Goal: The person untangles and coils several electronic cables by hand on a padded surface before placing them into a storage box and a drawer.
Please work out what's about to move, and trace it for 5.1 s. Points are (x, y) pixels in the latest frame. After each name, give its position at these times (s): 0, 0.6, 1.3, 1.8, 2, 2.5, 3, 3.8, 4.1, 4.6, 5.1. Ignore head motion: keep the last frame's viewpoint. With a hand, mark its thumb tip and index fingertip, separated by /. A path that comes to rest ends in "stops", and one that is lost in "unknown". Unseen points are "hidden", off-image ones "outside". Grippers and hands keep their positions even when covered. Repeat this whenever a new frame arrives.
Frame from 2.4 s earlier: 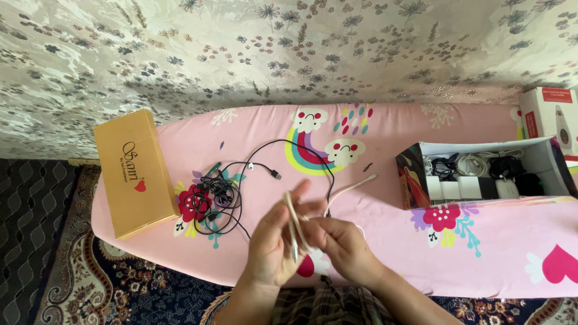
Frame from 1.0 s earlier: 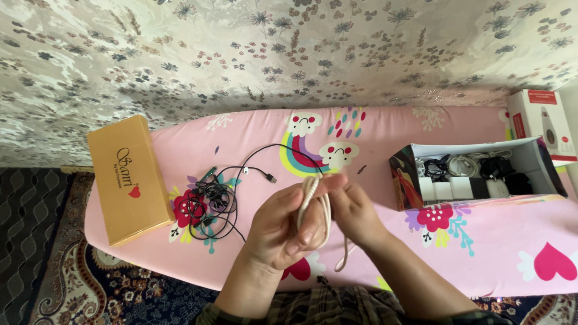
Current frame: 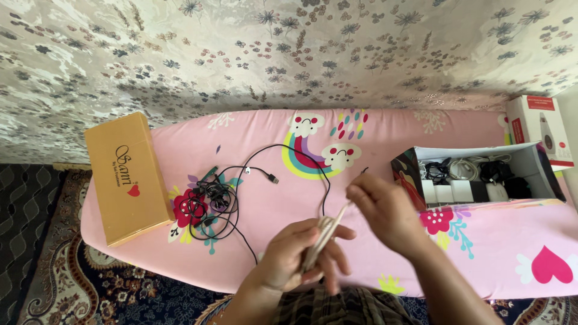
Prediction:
white braided cable: (321, 239) (294, 205) (330, 251) (320, 251) (325, 250) (321, 265) (242, 277) (171, 266) (173, 262) (228, 293) (333, 324)
tangled black cables: (215, 198) (215, 198) (215, 198) (215, 198) (215, 198) (215, 198) (215, 198) (266, 189) (262, 192) stops
small black twist tie: (365, 170) (365, 170) (365, 170) (365, 170) (365, 170) (365, 170) (365, 170) (365, 170) (360, 172) (354, 175) (371, 309)
left hand: (314, 226)/(350, 234) (290, 195)/(298, 166) (330, 256)/(326, 273) (323, 245)/(325, 237) (326, 236)/(328, 234) (316, 248)/(323, 258) (223, 267)/(236, 276) (155, 256)/(169, 267) (156, 254)/(170, 260) (208, 284)/(222, 292) (321, 316)/(329, 316)
right hand: (352, 191)/(352, 192) (314, 275)/(322, 275) (341, 246)/(330, 244) (331, 236)/(335, 244) (335, 238)/(335, 244) (327, 253)/(327, 252) (256, 209)/(257, 206) (289, 189)/(272, 176) (356, 168)/(351, 160) (357, 178)/(357, 174) (366, 285)/(365, 285)

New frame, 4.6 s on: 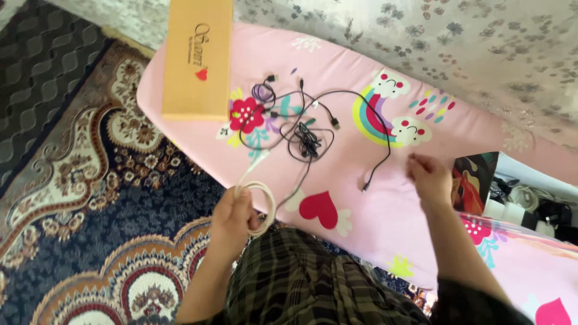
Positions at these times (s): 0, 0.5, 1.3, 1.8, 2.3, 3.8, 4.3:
white braided cable: (257, 207) (339, 276) outside outside outside outside outside
small black twist tie: (411, 157) (385, 276) hidden hidden hidden hidden outside
left hand: (244, 191)/(252, 203) (332, 264)/(338, 267) outside outside outside outside outside
right hand: (411, 162)/(412, 158) (385, 257)/(383, 257) outside outside outside outside outside

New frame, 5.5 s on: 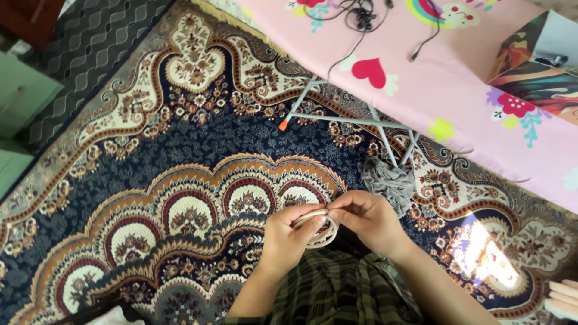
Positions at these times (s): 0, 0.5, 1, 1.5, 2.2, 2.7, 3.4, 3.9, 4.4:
white braided cable: (317, 227) (386, 154) (457, 78) (464, 24) outside outside outside outside outside
small black twist tie: (328, 211) (394, 152) (478, 71) (458, 42) outside outside outside outside outside
left hand: (320, 218)/(322, 209) (393, 153)/(398, 139) (459, 84)/(460, 76) (477, 13)/outside outside outside outside outside outside
right hand: (334, 213)/(330, 211) (400, 156)/(392, 143) (484, 74)/(490, 68) (463, 49)/(461, 50) outside outside outside/(495, 1) outside/(496, 3) outside

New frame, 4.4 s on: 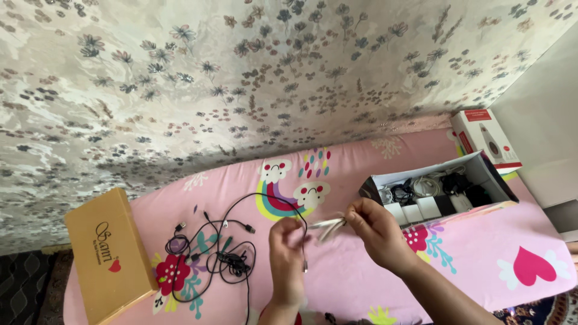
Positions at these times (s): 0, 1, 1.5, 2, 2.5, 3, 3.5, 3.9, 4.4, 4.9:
white braided cable: (330, 227) (338, 229) (324, 246) (315, 227) (323, 215) (323, 227) (319, 242) (319, 236) (305, 198) (310, 198)
small black twist tie: (345, 219) (341, 211) (329, 225) (332, 220) (344, 210) (346, 223) (337, 231) (329, 211) (318, 184) (312, 178)
left hand: (301, 232)/(294, 217) (330, 242)/(314, 212) (328, 236)/(327, 227) (335, 228)/(326, 225) (302, 219)/(307, 204) (317, 230)/(314, 218) (326, 235)/(332, 232) (325, 224)/(329, 224) (271, 170)/(295, 180) (293, 190)/(305, 205)
right hand: (349, 213)/(349, 219) (347, 206)/(349, 208) (336, 226)/(337, 220) (338, 222)/(339, 217) (348, 215)/(352, 213) (351, 222)/(352, 222) (344, 242)/(342, 225) (341, 239)/(335, 221) (317, 195)/(321, 186) (313, 188)/(312, 187)

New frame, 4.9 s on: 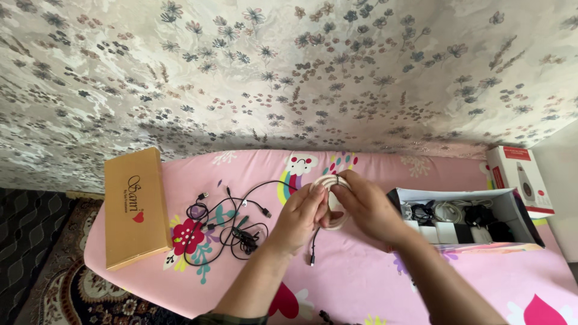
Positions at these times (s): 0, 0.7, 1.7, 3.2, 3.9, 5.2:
white braided cable: (331, 199) (344, 239) (438, 229) hidden hidden hidden
small black twist tie: (337, 180) (352, 221) hidden hidden hidden hidden
left hand: (317, 187)/(324, 204) (320, 219)/(339, 228) (348, 249)/(359, 255) (88, 324)/(95, 317) (245, 231)/(247, 223) (268, 213)/(267, 208)
right hand: (336, 189)/(335, 188) (366, 238)/(360, 238) (457, 216)/(456, 210) (204, 268)/(212, 269) (272, 222)/(280, 214) (287, 214)/(291, 213)

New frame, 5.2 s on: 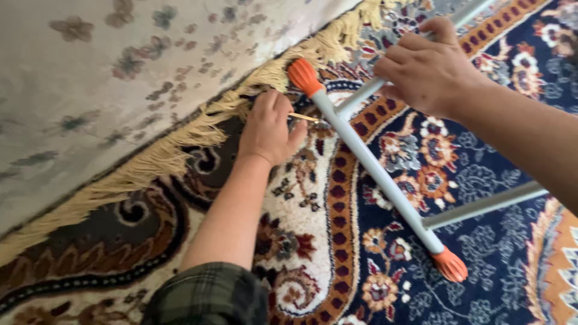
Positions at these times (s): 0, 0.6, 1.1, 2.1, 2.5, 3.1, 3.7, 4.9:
gold metal frame: (303, 117) (296, 108) (262, 226) hidden hidden hidden hidden hidden
left hand: (302, 120)/(285, 111) (276, 89)/(271, 108) (223, 245)/(254, 257) unknown
right hand: (382, 91)/(389, 82) (381, 91)/(391, 73) (281, 226)/(276, 227) unknown

